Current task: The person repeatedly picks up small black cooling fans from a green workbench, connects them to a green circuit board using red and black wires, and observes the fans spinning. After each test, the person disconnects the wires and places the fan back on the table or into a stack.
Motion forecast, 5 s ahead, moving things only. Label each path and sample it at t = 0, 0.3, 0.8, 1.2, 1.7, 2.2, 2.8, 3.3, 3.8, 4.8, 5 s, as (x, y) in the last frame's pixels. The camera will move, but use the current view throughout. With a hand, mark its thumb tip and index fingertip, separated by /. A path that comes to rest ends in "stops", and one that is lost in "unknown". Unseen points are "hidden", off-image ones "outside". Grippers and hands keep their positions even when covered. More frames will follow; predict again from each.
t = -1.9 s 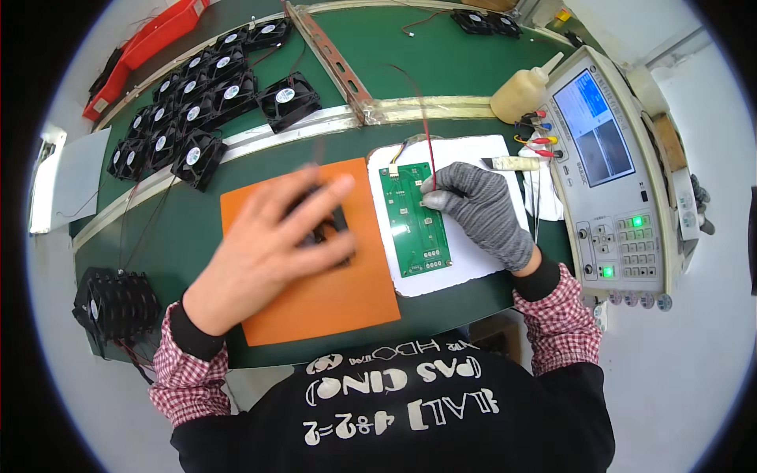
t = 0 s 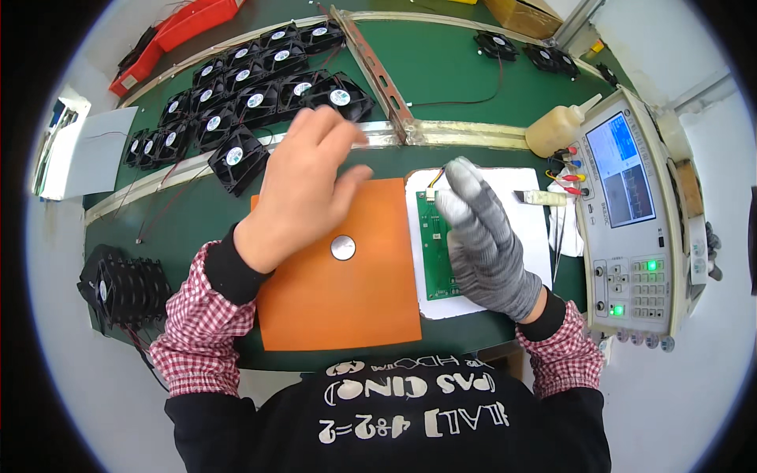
small black cooling fan: (341, 99) (347, 105) (259, 204) (368, 264) (370, 270) (328, 386) (552, 73) stops
small black cooling fan: (302, 93) (302, 93) (302, 93) (302, 93) (302, 93) (302, 93) (341, 100) (201, 144) (361, 256) (471, 321) (550, 63)
small black cooling fan: (257, 104) (257, 104) (257, 104) (257, 104) (257, 104) (257, 104) (257, 104) (257, 104) (257, 104) (257, 104) (292, 107)
left hand: (357, 169)/(358, 142) (351, 136)/(348, 86) (264, 250)/(247, 160) (355, 310)/(363, 217) (372, 304)/(372, 234) (345, 388)/(330, 333) (340, 127)/(337, 122) (219, 209)/(214, 200) (362, 294)/(360, 220) (418, 252)/(456, 225) (313, 126)/(309, 100)
right hand: (460, 232)/(442, 196) (453, 232)/(435, 197) (486, 233)/(471, 216) (453, 230)/(455, 220) (449, 241)/(457, 228) (446, 242)/(457, 231) (487, 211)/(494, 191) (475, 234)/(462, 217) (455, 237)/(461, 227) (455, 235)/(462, 225) (473, 215)/(481, 202)

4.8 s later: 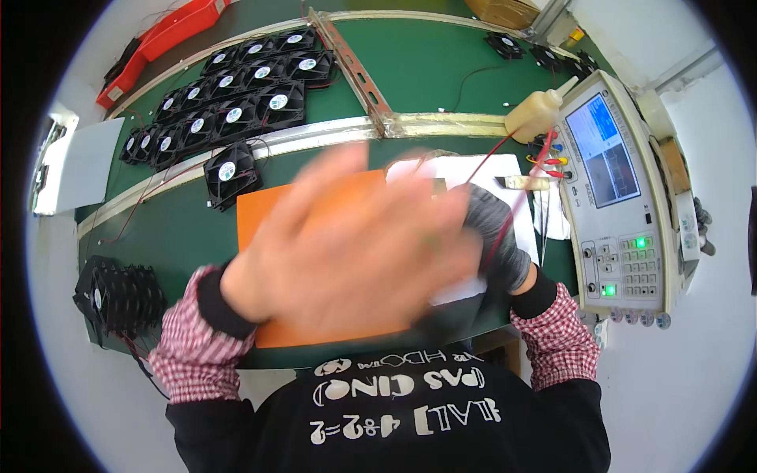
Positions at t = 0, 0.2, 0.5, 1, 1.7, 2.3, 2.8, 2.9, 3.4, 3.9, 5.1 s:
small black cooling fan: (455, 302) (521, 46) stops
small black cooling fan: (280, 106) (311, 108) (370, 114) (207, 163) (348, 250) (242, 370) (439, 88) (489, 48) stops
small black cooling fan: (237, 118) (237, 118) (237, 118) (237, 118) (237, 118) (237, 118) (237, 118) (254, 140) (399, 299) (327, 224) (412, 293)
left hand: (398, 235)/(430, 202) (295, 123)/(291, 98) (373, 183)/(362, 181) (225, 170)/(214, 157) (353, 298)/(355, 201) (260, 439)/(327, 329) (402, 135)/(389, 55) (355, 102)/(331, 55) (341, 309)/(345, 311) (312, 271)/(308, 267) (395, 277)/(398, 215)
right hand: (440, 223)/(445, 213) (455, 201)/(463, 188) (437, 237)/(441, 185) (451, 280)/(445, 273) (442, 224)/(428, 214) (440, 225)/(437, 211) (450, 214)/(450, 208) (455, 204)/(459, 195) (442, 259)/(423, 231) (447, 214)/(444, 206) (439, 225)/(434, 219)

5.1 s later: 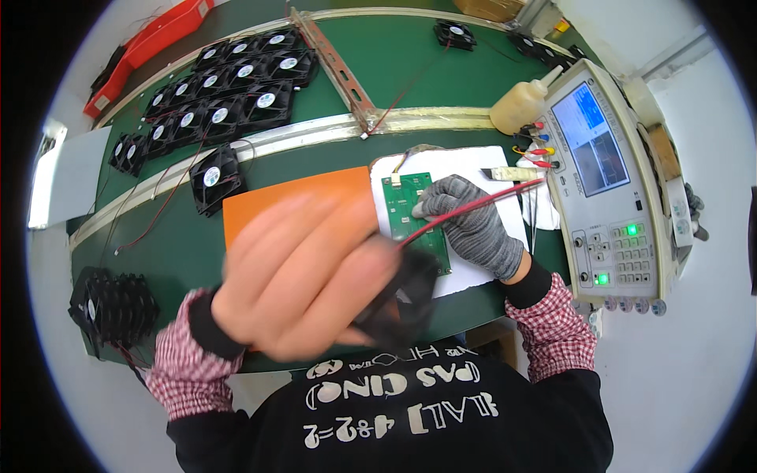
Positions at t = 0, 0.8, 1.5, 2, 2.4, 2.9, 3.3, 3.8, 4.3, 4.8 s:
small black cooling fan: (396, 290) (435, 51) stops
small black cooling fan: (267, 104) (330, 245) (300, 228) (320, 249) (325, 258) (190, 276) (174, 291) (85, 308) stops
small black cooling fan: (218, 180) (218, 180) (218, 180) (218, 180) (218, 180) (218, 180) (218, 180) (218, 180) (227, 155) (165, 134)
left hand: (381, 274)/(375, 209) (280, 275)/(285, 268) (285, 269)/(290, 261) (338, 296)/(328, 198) (334, 291)/(338, 210) (177, 273)/(180, 228) (201, 283)/(162, 234) (102, 302)/(65, 259) (233, 190)/(232, 188) (191, 163)/(185, 165)
right hand: (426, 219)/(420, 213) (432, 241)/(417, 223) (439, 208)/(435, 198) (434, 215)/(437, 205) (431, 216)/(433, 207) (439, 279)/(438, 264) (419, 330)/(406, 294) (414, 303)/(407, 285) (436, 289)/(431, 261) (450, 219)/(443, 208)

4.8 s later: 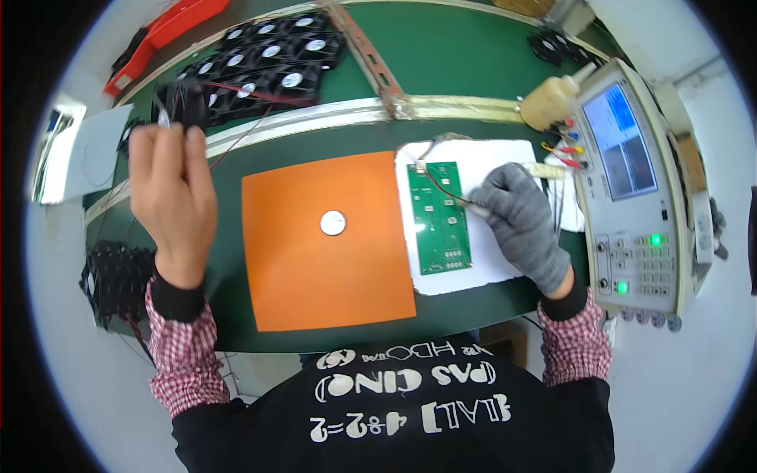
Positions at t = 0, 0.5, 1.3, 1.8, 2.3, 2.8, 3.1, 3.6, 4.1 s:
small black cooling fan: (180, 109) (341, 237) (367, 303) (444, 10) stops
small black cooling fan: (295, 84) (295, 84) (295, 84) (366, 98) (244, 153) (362, 233) (361, 248) (281, 353) (430, 16)
small black cooling fan: (248, 93) (248, 93) (248, 93) (248, 93) (248, 93) (248, 93) (248, 93) (248, 93) (287, 90)
left hand: (208, 139)/(201, 141) (327, 283)/(359, 190) (376, 300)/(329, 204) (350, 146)/(346, 135) (243, 209)/(245, 201) (363, 274)/(347, 191) (361, 283)/(350, 208) (311, 349)/(259, 289) (306, 102)/(295, 96)
right hand: (475, 212)/(468, 200) (450, 211)/(453, 199) (451, 210)/(455, 196) (476, 191)/(499, 149) (479, 195)/(470, 185) (457, 208)/(447, 195) (455, 208)/(441, 200) (448, 212)/(446, 204) (473, 194)/(481, 172)

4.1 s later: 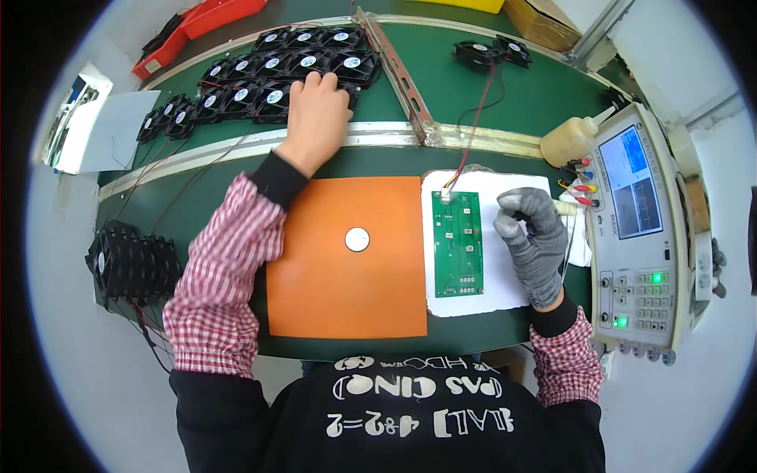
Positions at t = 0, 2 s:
small black cooling fan: (335, 99) (312, 359)
left hand: (352, 114)/(344, 107) (354, 317)/(275, 275)
right hand: (495, 219)/(504, 201) (459, 240)/(471, 228)

